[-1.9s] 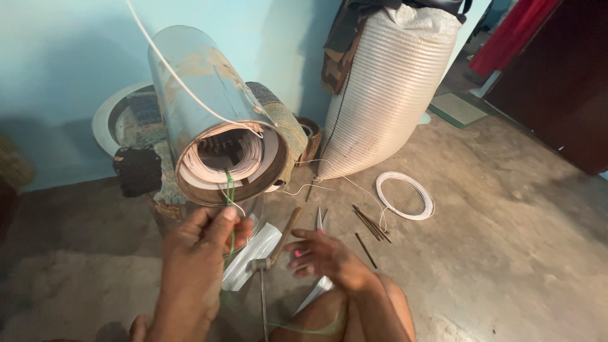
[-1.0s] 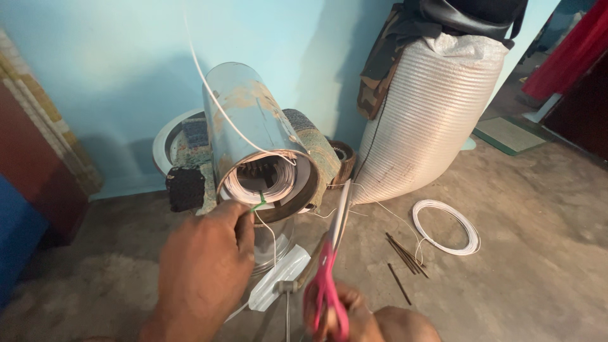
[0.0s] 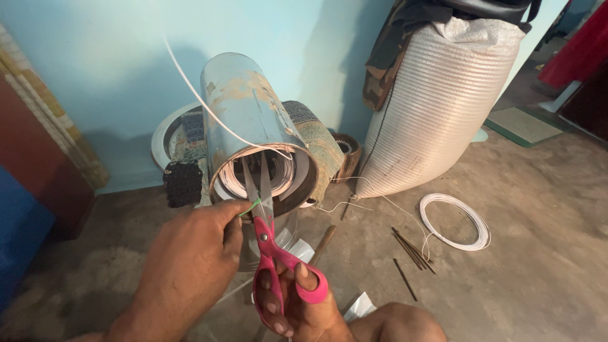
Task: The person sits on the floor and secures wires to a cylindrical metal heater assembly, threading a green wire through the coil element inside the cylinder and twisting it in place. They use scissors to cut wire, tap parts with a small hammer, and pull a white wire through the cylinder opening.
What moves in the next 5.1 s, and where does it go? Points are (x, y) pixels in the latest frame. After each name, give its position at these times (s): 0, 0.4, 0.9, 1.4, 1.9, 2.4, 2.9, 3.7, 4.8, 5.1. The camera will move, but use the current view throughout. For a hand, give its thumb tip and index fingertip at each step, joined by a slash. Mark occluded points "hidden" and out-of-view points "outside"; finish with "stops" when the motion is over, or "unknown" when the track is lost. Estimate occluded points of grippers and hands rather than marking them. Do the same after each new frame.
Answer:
metal cylinder with wire windings: (251, 133) (251, 133) (251, 133) (251, 133) (251, 133) (251, 133) (237, 128) (247, 126) stops
pink-handled scissors: (269, 245) (322, 278) (308, 273) (307, 276) stops
green tie wire: (249, 207) (244, 233) (257, 266) (259, 264) (334, 210) (306, 208) (270, 205) hidden hidden hidden
left hand: (242, 222)/(251, 203) (241, 251)/(243, 251) (246, 255)/(250, 255) (248, 260)/(253, 255) (175, 104)/(175, 95) (201, 79)/(238, 87) (199, 79)/(242, 87) (192, 103)/(191, 99) (242, 254)/(260, 213) (268, 209)/(284, 176)
right hand: (309, 265)/(270, 281) (314, 325)/(289, 293) (315, 280)/(311, 278) (298, 278)/(290, 282) (331, 218)/(333, 206) (272, 171)/(286, 140) (260, 164)/(260, 98) (296, 244)/(293, 216) unknown

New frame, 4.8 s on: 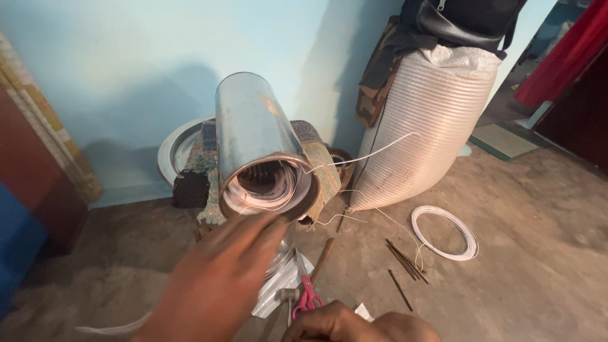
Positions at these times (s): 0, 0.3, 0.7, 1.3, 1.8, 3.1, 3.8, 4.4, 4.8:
green tie wire: hidden hidden hidden (299, 278) (285, 177) (287, 242) (282, 315) (271, 237) (295, 216)
left hand: (256, 266)/(274, 226) (277, 223)/(291, 190) (274, 224)/(282, 202) (284, 297)/(280, 282) (262, 281)/(242, 245) (256, 273)/(226, 219) (268, 222)/(256, 214) (260, 236)/(271, 245) (304, 263)/(297, 241)

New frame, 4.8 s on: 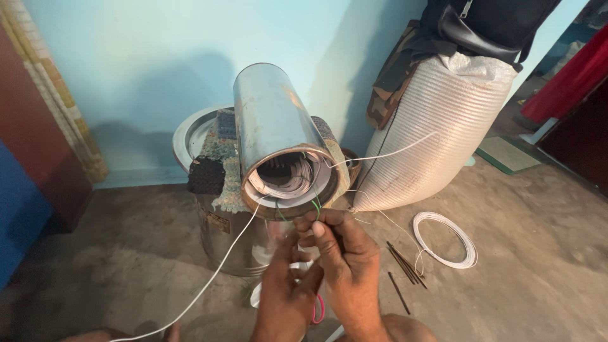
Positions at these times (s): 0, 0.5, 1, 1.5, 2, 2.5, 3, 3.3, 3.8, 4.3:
green tie wire: (313, 209) (293, 221) (286, 216) (279, 238) (280, 229) (297, 254) (290, 268) (293, 260) (301, 271) (304, 269)
left hand: (316, 257)/(309, 235) (279, 242)/(279, 235) (292, 259)/(292, 248) (299, 265)/(301, 258) (270, 241)/(264, 226) (261, 221)/(255, 202) (261, 242)/(252, 210) (258, 221)/(257, 192) (261, 209)/(267, 167) (258, 212)/(277, 157)
right hand: (317, 228)/(310, 220) (331, 224)/(324, 217) (307, 187)/(298, 174) (293, 179)/(286, 172) (284, 183)/(273, 173) (275, 179)/(273, 170) (279, 184)/(272, 165) (271, 175)/(273, 170) (273, 174)/(267, 158) (264, 178)/(271, 169)

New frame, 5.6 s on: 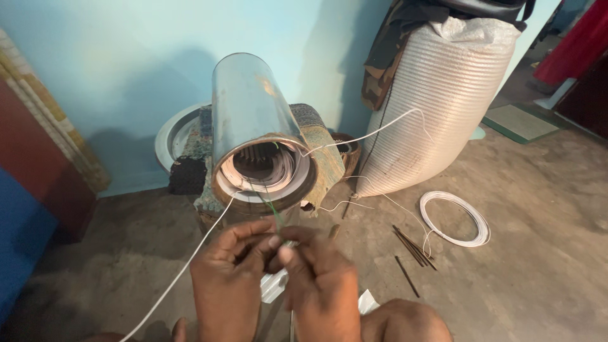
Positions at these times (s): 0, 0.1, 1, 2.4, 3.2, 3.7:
green tie wire: (276, 219) (272, 220) (263, 226) (276, 234) (234, 218) (261, 211)
left hand: (268, 237)/(267, 224) (260, 235)/(260, 225) (252, 231)/(263, 229) (281, 268)/(279, 267) (241, 227)/(226, 240) (262, 227)/(261, 214)
right hand: (284, 248)/(286, 226) (280, 259)/(282, 239) (260, 274)/(270, 267) (287, 196)/(274, 209) (280, 194)/(268, 212) (271, 210)/(274, 213)

